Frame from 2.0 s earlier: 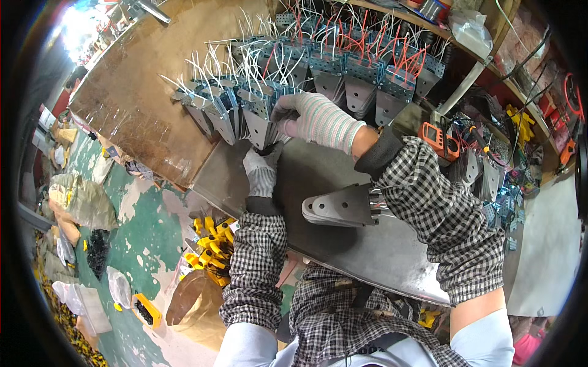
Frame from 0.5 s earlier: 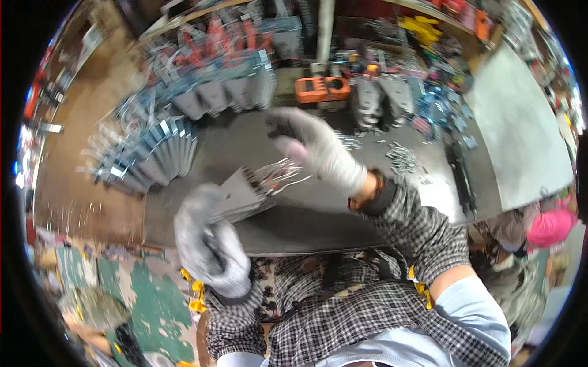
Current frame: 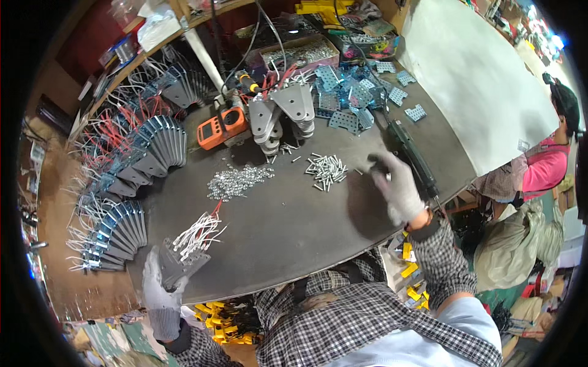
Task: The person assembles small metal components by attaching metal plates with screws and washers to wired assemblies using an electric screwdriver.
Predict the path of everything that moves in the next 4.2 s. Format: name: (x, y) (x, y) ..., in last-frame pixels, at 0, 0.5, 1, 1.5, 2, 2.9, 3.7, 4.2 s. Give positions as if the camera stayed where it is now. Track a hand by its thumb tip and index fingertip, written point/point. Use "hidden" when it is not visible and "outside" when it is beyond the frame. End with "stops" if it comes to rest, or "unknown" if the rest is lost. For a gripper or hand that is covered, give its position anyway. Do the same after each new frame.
gray triangular wired assembly: hidden (236, 245) (284, 228) (278, 226) (280, 216) (301, 218) (362, 167) (391, 176)
blue perforated metal plate: hidden hidden (274, 212) (271, 211) (271, 199) (285, 196) (353, 143) (385, 155)
blue perforated metal plate: (344, 121) (344, 121) (344, 121) (344, 121) (344, 121) (344, 121) (344, 121) (371, 137)
left hand: (181, 280)/(154, 247) (200, 238)/(228, 213) (280, 216)/(293, 210) (279, 211)/(286, 204) (279, 206)/(287, 202) (285, 205)/(296, 199) (363, 176)/(370, 162) (360, 140)/(355, 126)
right hand: (376, 173)/(373, 157) (358, 122)/(359, 114) (365, 169)/(366, 157) (334, 184)/(327, 177) (318, 186)/(316, 177) (292, 200)/(280, 183) (360, 182)/(357, 144) (396, 181)/(396, 150)

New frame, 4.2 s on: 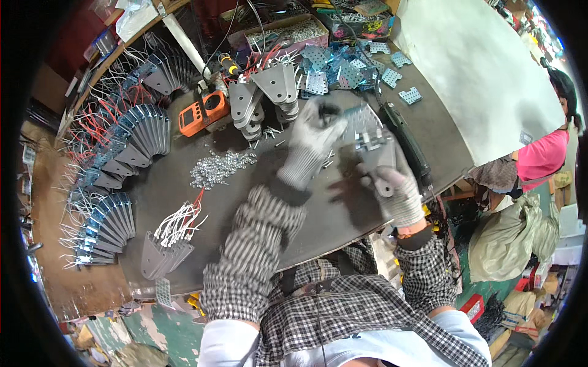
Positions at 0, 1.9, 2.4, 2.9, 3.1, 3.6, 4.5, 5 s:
dark green electric screwdriver: (405, 141) (405, 141) (405, 141) (405, 141) (405, 141) (412, 128) (341, 153) (339, 153)
gray triangular wired assembly: (379, 163) (279, 194) (282, 187) (279, 192) (278, 191) (281, 198) (277, 201) (276, 201)
blue perforated metal plate: (371, 140) (274, 172) (280, 169) (274, 170) (274, 172) (275, 174) (270, 178) (269, 178)
blue perforated metal plate: (356, 120) (265, 177) (269, 176) (264, 176) (264, 176) (266, 176) (264, 180) (263, 181)
left hand: (344, 124)/(338, 108) (238, 169)/(237, 166) (251, 161)/(251, 161) (267, 194)/(261, 188) (266, 194)/(260, 185) (265, 195)/(265, 182) (253, 201)/(248, 183) (259, 202)/(247, 182)
right hand: (383, 170)/(384, 135) (285, 216)/(276, 177) (287, 213)/(279, 176) (285, 215)/(275, 175) (284, 214)/(276, 176) (410, 145)/(418, 129) (353, 131)/(348, 128) (350, 131)/(346, 132)

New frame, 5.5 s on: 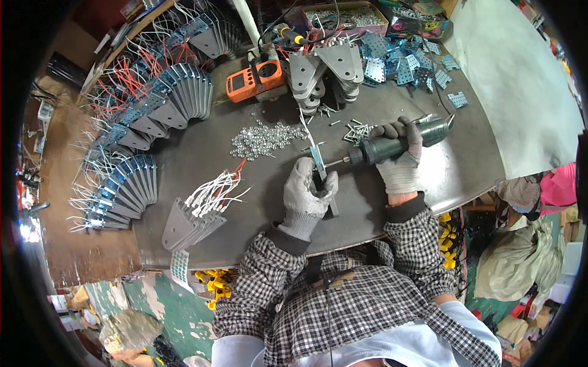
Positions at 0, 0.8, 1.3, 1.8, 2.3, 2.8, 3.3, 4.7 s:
dark green electric screwdriver: (397, 144) (419, 152) (409, 152) (408, 153) (406, 152) (406, 154) (408, 152) (441, 127)
gray triangular wired assembly: (324, 179) (328, 170) (331, 172) (329, 168) (329, 168) (330, 170) (328, 169) (303, 173)
blue perforated metal plate: (319, 158) (334, 183) (339, 185) (338, 188) (338, 188) (339, 188) (338, 189) (326, 180)
blue perforated metal plate: (313, 159) (323, 179) (327, 185) (331, 194) (331, 194) (331, 194) (330, 195) hidden
left hand: (329, 175)/(317, 171) (327, 202)/(323, 198) (343, 195)/(330, 157) (300, 142)/(306, 131) (304, 164)/(313, 165) (305, 174)/(315, 169) (322, 164)/(322, 169) (263, 197)/(260, 170)
right hand: (414, 126)/(405, 119) (441, 135)/(429, 121) (428, 135)/(417, 124) (424, 134)/(413, 124) (423, 135)/(411, 124) (423, 136)/(413, 128) (423, 135)/(413, 125) (446, 137)/(457, 117)

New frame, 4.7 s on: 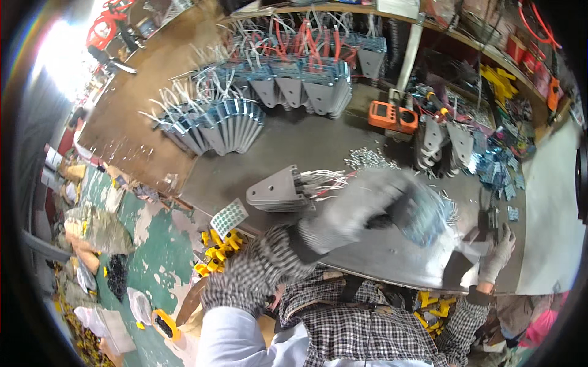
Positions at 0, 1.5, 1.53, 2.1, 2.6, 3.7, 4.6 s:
gray triangular wired assembly: hidden hidden hidden (412, 240) (381, 221) (397, 216) (456, 210)
blue perforated metal plate: (513, 214) (513, 214) (513, 214) (424, 222) (385, 204) (402, 191) (456, 193)
left hand: (375, 209)/(387, 188) (259, 186)/(240, 150) (261, 184)/(247, 150) (408, 229)/(417, 226) (383, 212)/(389, 211) (395, 206)/(404, 205) (455, 221)/(454, 216)
right hand: (491, 235)/(505, 223) (501, 218)/(509, 208) (509, 219)/(516, 210) (440, 219)/(442, 205) (427, 183)/(425, 175) (418, 210)/(417, 199) (447, 232)/(465, 195)

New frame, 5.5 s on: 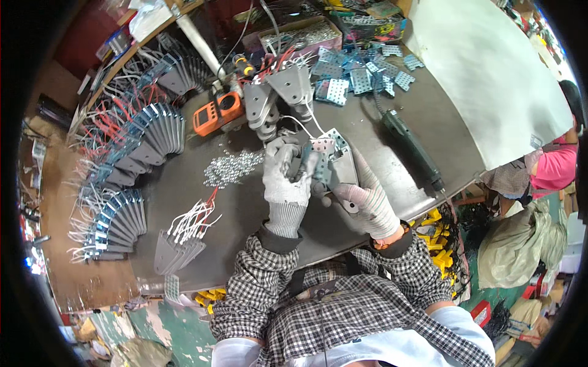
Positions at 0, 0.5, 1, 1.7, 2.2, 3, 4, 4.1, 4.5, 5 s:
dark green electric screwdriver: (413, 150) (413, 150) (413, 150) (413, 150) (413, 150) (416, 135) (353, 165) (352, 165) (352, 164) (349, 156)
gray triangular wired assembly: (342, 169) (304, 194) (296, 190) (293, 191) (293, 192) (291, 199) stops
blue perforated metal plate: (336, 139) (311, 158) (291, 173) (288, 171) (288, 172) (288, 173) (287, 175) stops
blue perforated metal plate: (315, 165) (289, 172) (288, 172) (285, 172) (284, 173) (283, 173) (283, 176) stops
left hand: (310, 156)/(298, 145) (275, 171)/(268, 169) (277, 167)/(273, 165) (262, 170)/(268, 163) (274, 190)/(272, 185) (282, 193)/(280, 181) (276, 198)/(263, 177) (276, 198)/(262, 177) (293, 197)/(274, 178) (287, 185)/(288, 183)
right hand: (350, 188)/(341, 143) (305, 215)/(295, 166) (297, 212)/(293, 170) (299, 214)/(293, 171) (299, 214)/(293, 171) (414, 152)/(422, 133) (375, 145)/(370, 140) (374, 144)/(369, 140) (374, 144)/(368, 136) (370, 137)/(362, 129)

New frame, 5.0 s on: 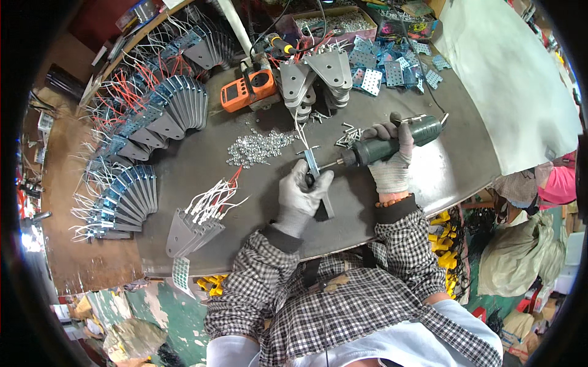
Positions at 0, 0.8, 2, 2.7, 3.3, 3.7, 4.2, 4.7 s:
dark green electric screwdriver: (391, 143) (397, 155) (398, 156) (394, 158) (394, 151) (392, 148) (437, 118) (437, 146)
gray triangular wired assembly: (319, 183) (322, 175) (324, 174) (322, 175) (317, 174) (314, 173) (305, 183) (160, 177)
blue perforated metal plate: (313, 162) (333, 193) (333, 194) (331, 195) (327, 197) (323, 198) (309, 202) (163, 162)
blue perforated metal plate: (308, 163) (324, 192) (325, 199) (323, 201) (319, 202) (315, 201) hidden hidden
left hand: (316, 168)/(317, 166) (329, 202)/(317, 181) (298, 156)/(300, 156) (309, 182)/(308, 174) (311, 173)/(314, 180) (299, 179)/(303, 172) (295, 183)/(316, 172) (170, 192)/(150, 170)
right hand: (406, 128)/(397, 119) (419, 139)/(406, 126) (412, 140)/(400, 129) (411, 141)/(401, 133) (409, 138)/(399, 126) (402, 137)/(395, 130) (431, 128)/(439, 120) (447, 133)/(452, 115)

